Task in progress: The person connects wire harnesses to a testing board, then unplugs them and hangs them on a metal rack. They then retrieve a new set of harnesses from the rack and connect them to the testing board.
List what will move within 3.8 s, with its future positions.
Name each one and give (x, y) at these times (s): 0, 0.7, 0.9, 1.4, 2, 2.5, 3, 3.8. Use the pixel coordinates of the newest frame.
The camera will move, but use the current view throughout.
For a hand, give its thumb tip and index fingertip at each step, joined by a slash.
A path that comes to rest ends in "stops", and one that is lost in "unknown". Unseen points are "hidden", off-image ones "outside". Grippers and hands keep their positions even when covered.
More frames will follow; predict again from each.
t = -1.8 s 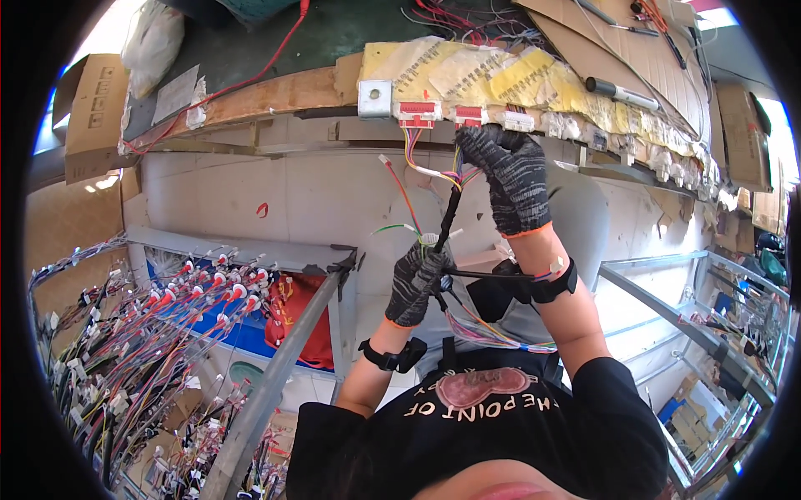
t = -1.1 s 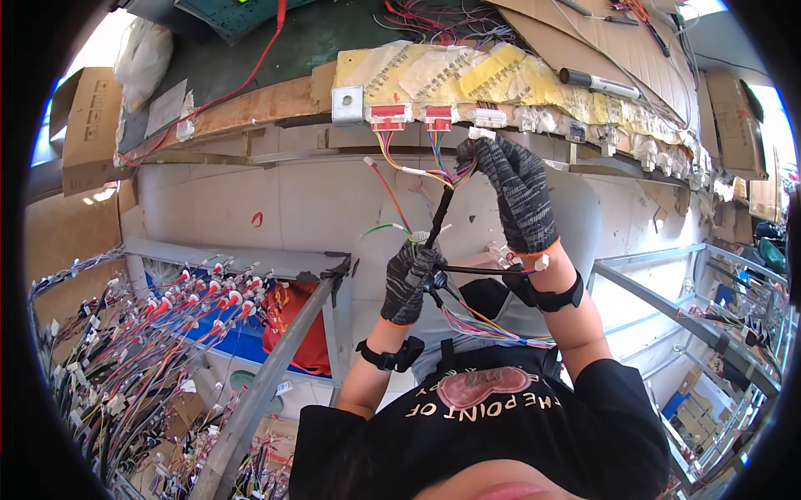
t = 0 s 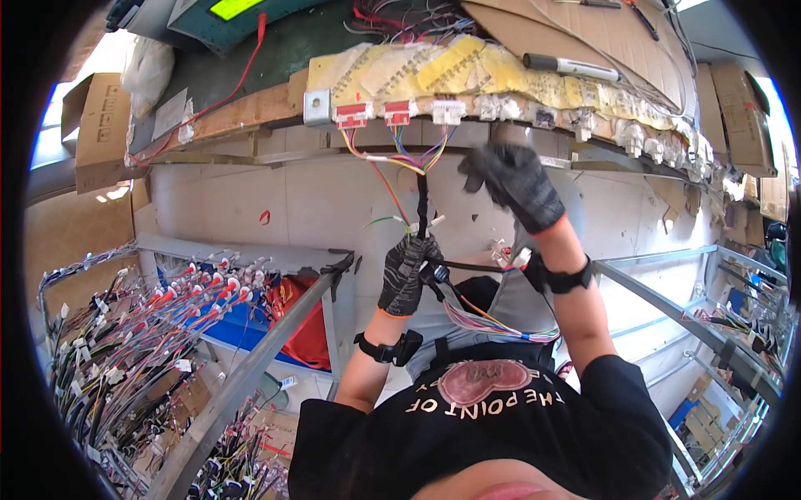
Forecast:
multicolored wire harness: (428, 256) (456, 249) (457, 246) (474, 258) (498, 256) (502, 270) (518, 282) (479, 249)
left hand: (418, 239)/(431, 246) (482, 239)/(482, 208) (478, 242)/(478, 217) (475, 238)/(482, 246) (448, 228)/(406, 210) (533, 295)/(532, 288) (519, 304)/(512, 302) (475, 258)/(479, 223)
right hand: (479, 154)/(469, 165) (485, 141)/(479, 141) (490, 140)/(483, 141) (531, 180)/(521, 186) (536, 144)/(520, 146) (561, 281)/(556, 270) (495, 367)/(488, 360) (554, 241)/(541, 250)

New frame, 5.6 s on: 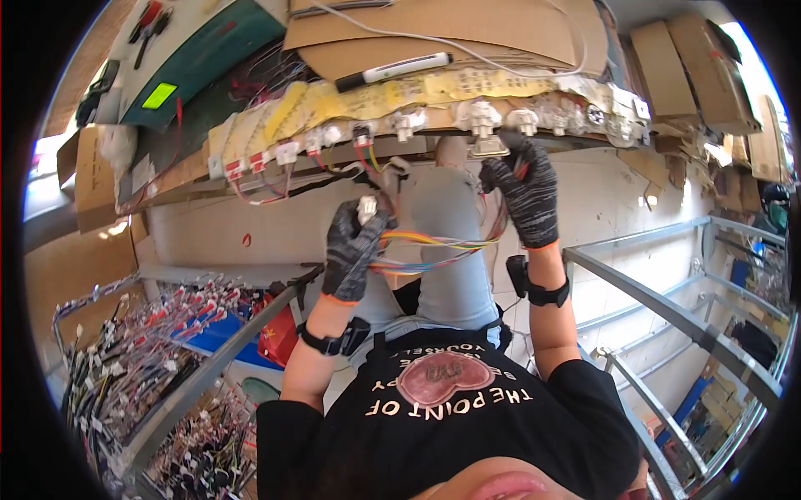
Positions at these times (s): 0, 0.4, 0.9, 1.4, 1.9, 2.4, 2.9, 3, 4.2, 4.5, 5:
multicolored wire harness: (425, 244) (449, 235) (467, 202) (472, 220) (406, 212) (409, 211) (442, 219) (442, 216) (423, 207) (435, 210) (494, 235)
left hand: (380, 216)/(377, 204) (419, 173)/(422, 173) (420, 170)/(410, 159) (408, 154)/(405, 155) (482, 281)/(460, 253) (478, 258)/(476, 248) (511, 206)/(526, 217) (508, 203)/(524, 216) (520, 146)/(524, 157) (530, 145)/(549, 162) (592, 283)/(580, 277)
right hand: (494, 165)/(502, 139) (496, 162)/(504, 138) (591, 181)/(581, 170) (587, 230)/(583, 209) (421, 272)/(419, 259) (540, 233)/(543, 227) (553, 161)/(559, 147) (552, 158)/(557, 144) (545, 140)/(540, 145) (532, 181)/(512, 170) (530, 287)/(527, 266)

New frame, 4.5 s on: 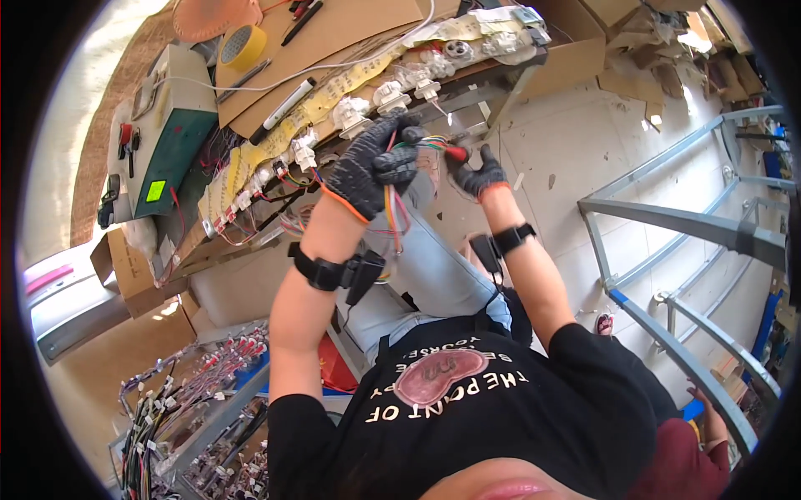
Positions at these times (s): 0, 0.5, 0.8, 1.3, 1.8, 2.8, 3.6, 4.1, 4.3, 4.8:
multicolored wire harness: (376, 206) (396, 206) (390, 193) (380, 179) (387, 183) (386, 171) (385, 169) (383, 173) stops
left hand: (394, 115)/(417, 119) (535, 215)/(532, 216) (512, 236)/(519, 234) (532, 264)/(538, 258) (499, 193)/(501, 198) (488, 172)/(485, 160) (491, 166)/(485, 157) (493, 174)/(489, 170) (494, 164)/(492, 162) (497, 153)/(492, 144)
right hand: (482, 144)/(458, 143) (476, 244)/(469, 225) (560, 210)/(549, 204) (583, 187)/(560, 175) (572, 92)/(557, 87) (540, 69)/(538, 65) (524, 81)/(508, 78) (522, 61)/(509, 71) (504, 85)/(498, 85) (490, 89)/(488, 81)

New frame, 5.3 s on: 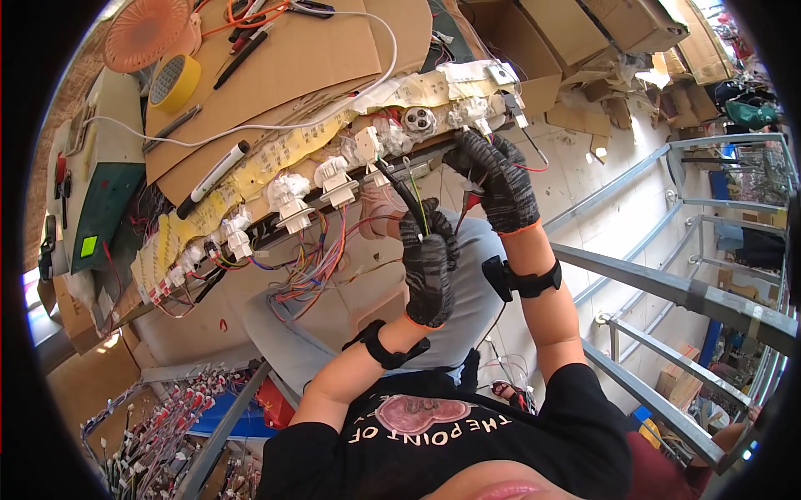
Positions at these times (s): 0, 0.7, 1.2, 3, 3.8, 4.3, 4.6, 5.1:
multicolored wire harness: (325, 256) (325, 259) (323, 263) (320, 261) (320, 261) (314, 255) (304, 254) (334, 219)
left hand: (431, 230)/(434, 212) (422, 247)/(430, 242) (430, 248)/(421, 217) (297, 315)/(312, 304) (274, 294)/(263, 281) (239, 256)/(234, 254) (231, 256)/(226, 253) (213, 313)/(215, 311)
right hand: (471, 143)/(462, 137) (489, 133)/(478, 137) (447, 186)/(440, 179) (465, 124)/(452, 75) (476, 108)/(466, 68) (467, 129)/(454, 78) (463, 125)/(446, 76) (468, 121)/(455, 67)

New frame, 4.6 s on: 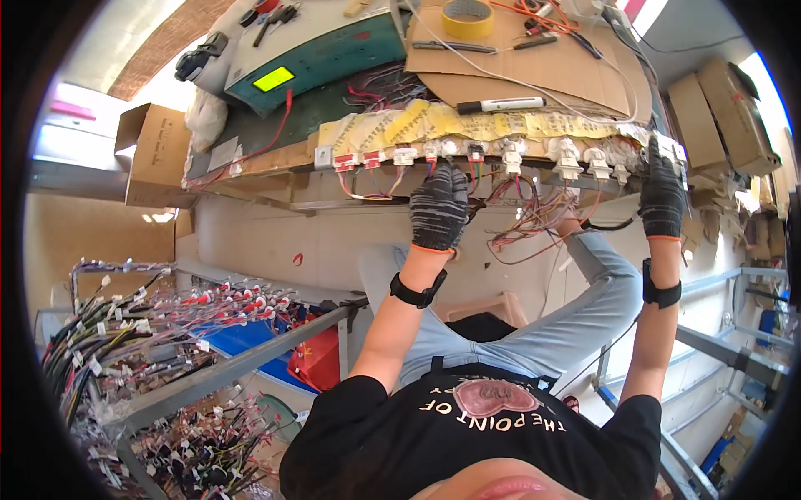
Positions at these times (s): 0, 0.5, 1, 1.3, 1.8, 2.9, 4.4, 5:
left hand: (456, 176)/(447, 172) (419, 211)/(415, 212) (381, 184)/(394, 176) (385, 183)/(396, 171) (385, 191)/(399, 173) (387, 183)/(392, 179) stops
right hand: (651, 175)/(650, 140) (648, 175)/(653, 137) (603, 267)/(604, 254) (456, 278)/(448, 254) (414, 188)/(408, 181) (426, 177)/(426, 185) (418, 177)/(425, 188) (423, 173)/(421, 178)

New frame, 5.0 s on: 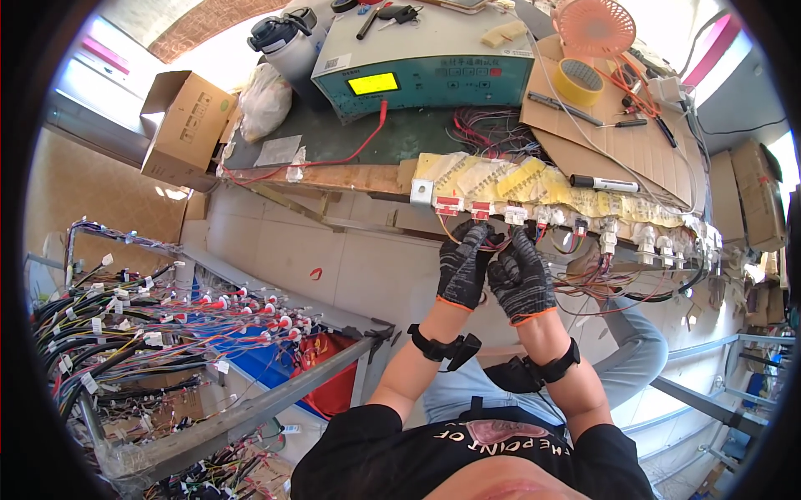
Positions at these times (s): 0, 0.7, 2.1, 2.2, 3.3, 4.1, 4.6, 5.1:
multicolored wire harness: (588, 275) (614, 274) (614, 274) (614, 274) (583, 250) (564, 267) (549, 286) (522, 347)
white marker with black cap: (605, 184) (605, 184) (614, 209) (618, 212) (618, 170) stops
left hand: (477, 229)/(481, 225) (562, 255)/(568, 217) (589, 244)/(601, 229) (590, 237)/(603, 222) (472, 249)/(474, 234) (532, 269)/(532, 259) (518, 318)/(520, 294) (436, 374)/(444, 370)
right hand: (519, 230)/(516, 235) (572, 303)/(560, 292) (590, 220)/(595, 218) (596, 216)/(600, 215) (544, 247)/(547, 228) (566, 306)/(562, 303) (514, 319)/(516, 296) (649, 308)/(655, 287)

